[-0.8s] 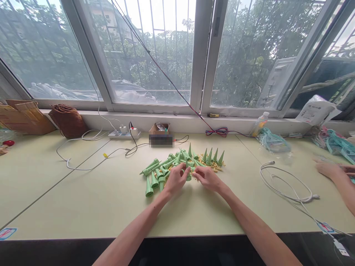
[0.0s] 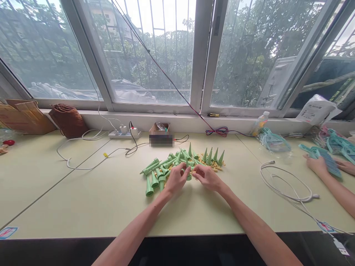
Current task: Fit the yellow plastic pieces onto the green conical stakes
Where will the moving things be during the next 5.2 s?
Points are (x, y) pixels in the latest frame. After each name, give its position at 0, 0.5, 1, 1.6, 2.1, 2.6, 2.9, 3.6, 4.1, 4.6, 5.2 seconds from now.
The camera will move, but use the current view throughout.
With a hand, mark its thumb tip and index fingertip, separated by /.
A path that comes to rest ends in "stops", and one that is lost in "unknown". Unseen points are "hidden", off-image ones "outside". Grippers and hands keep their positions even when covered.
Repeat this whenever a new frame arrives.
left hand: (192, 167)/(187, 174) (195, 172)/(193, 167) (195, 171)/(192, 172) (195, 173)/(193, 174) (194, 171)/(192, 171) (192, 171)/(192, 172) (192, 171)/(193, 171) (193, 171)/(193, 173) (192, 171)/(192, 174) stops
right hand: (193, 174)/(194, 175) (194, 171)/(198, 178) (194, 171)/(193, 170) stops

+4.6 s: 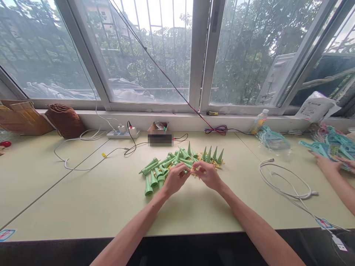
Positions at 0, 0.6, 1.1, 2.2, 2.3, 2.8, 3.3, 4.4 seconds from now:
small yellow plastic piece: (193, 171) (194, 170) (193, 170) (193, 170) (193, 170) (193, 169) (196, 164) hidden
left hand: (191, 171)/(191, 175) (191, 171)/(192, 175) (191, 173)/(192, 175) (191, 174)/(192, 175) (191, 174)/(192, 175) (192, 174)/(193, 174) (190, 166)/(192, 167) (194, 171)/(197, 169)
right hand: (193, 171)/(193, 169) (194, 170)/(194, 168) (195, 170)/(194, 169) (196, 170)/(194, 171) (196, 170)/(194, 171) (195, 170)/(194, 171) (198, 163)/(196, 166) (190, 175)/(193, 179)

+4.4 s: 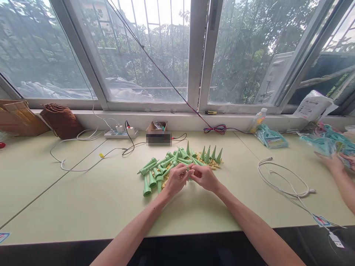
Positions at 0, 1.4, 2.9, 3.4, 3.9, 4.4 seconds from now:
green conical stake: (189, 171) (221, 154) (219, 157) (217, 157) (214, 157) (213, 156)
left hand: (193, 171)/(196, 168) (191, 168)/(193, 172) (214, 168)/(216, 170) (211, 169)/(212, 174) (205, 174)/(205, 178) (196, 180)/(197, 183)
right hand: (189, 174)/(192, 178) (216, 153)/(223, 162) (221, 149)/(218, 152) (220, 149)/(220, 156) (214, 153)/(217, 160) (216, 152)/(214, 155)

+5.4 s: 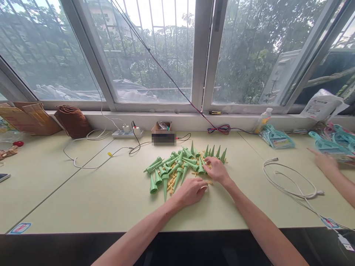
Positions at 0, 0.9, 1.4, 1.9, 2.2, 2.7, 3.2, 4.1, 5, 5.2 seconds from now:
left hand: (203, 188)/(205, 191) (203, 186)/(203, 192) (201, 175)/(203, 174) (200, 175)/(200, 169) (200, 172)/(198, 173) (199, 172)/(196, 173) (199, 172)/(196, 173) (199, 172)/(196, 174) (199, 171)/(196, 173) (199, 168)/(196, 171)
right hand: (205, 165)/(204, 162) (207, 161)/(205, 153) (208, 159)/(206, 156) (200, 165)/(197, 158) (209, 158)/(205, 157) (212, 162)/(206, 161) (207, 165)/(204, 162) (207, 166)/(204, 161) (210, 164)/(206, 162) (208, 161)/(205, 160)

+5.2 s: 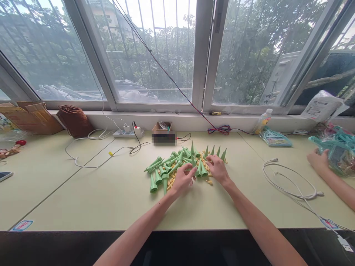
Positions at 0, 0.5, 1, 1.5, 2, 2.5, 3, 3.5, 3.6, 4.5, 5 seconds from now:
green conical stake: (195, 168) (192, 169) (192, 166) (193, 166) (191, 165) (190, 164) (190, 164) (191, 165) (191, 165) (189, 163) (189, 161)
small yellow plastic piece: (207, 162) (199, 162) (198, 163) (198, 162) (194, 156) (194, 160) stops
left hand: (199, 168)/(196, 171) (196, 165)/(194, 167) (196, 165)/(194, 165) (194, 165)/(194, 165) (190, 162)/(191, 162) (191, 162)/(190, 163) (192, 163)/(191, 163) (191, 163)/(191, 163) (192, 163)/(190, 162) (194, 166)/(194, 166) (193, 164)/(191, 164)
right hand: (208, 162)/(205, 160) (200, 163)/(199, 162) (199, 164)/(197, 163) (201, 163)/(198, 164) (196, 155)/(192, 156) (198, 161)/(196, 165) stops

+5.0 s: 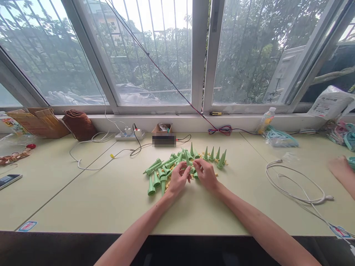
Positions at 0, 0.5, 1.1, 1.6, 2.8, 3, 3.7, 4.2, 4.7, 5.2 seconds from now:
green conical stake: (188, 163) (189, 162) (187, 162) (184, 161) (182, 161) (183, 161) (181, 178) (182, 176) (185, 169) (186, 164)
left hand: (192, 166)/(190, 166) (193, 169)/(192, 168) (193, 167)/(190, 169) (190, 165)/(187, 167) (188, 165)/(186, 167) (189, 164)/(186, 168) (185, 162)/(185, 164) (186, 163)/(188, 165) (189, 164)/(187, 162) (189, 166)/(190, 163)
right hand: (194, 163)/(193, 165) (195, 164)/(193, 166) (198, 160)/(197, 159) (199, 160)/(197, 162) (196, 162)/(194, 165) (197, 161)/(197, 167) (193, 164)/(191, 160) (193, 165)/(191, 166) (193, 166)/(194, 170) (193, 165)/(195, 171)

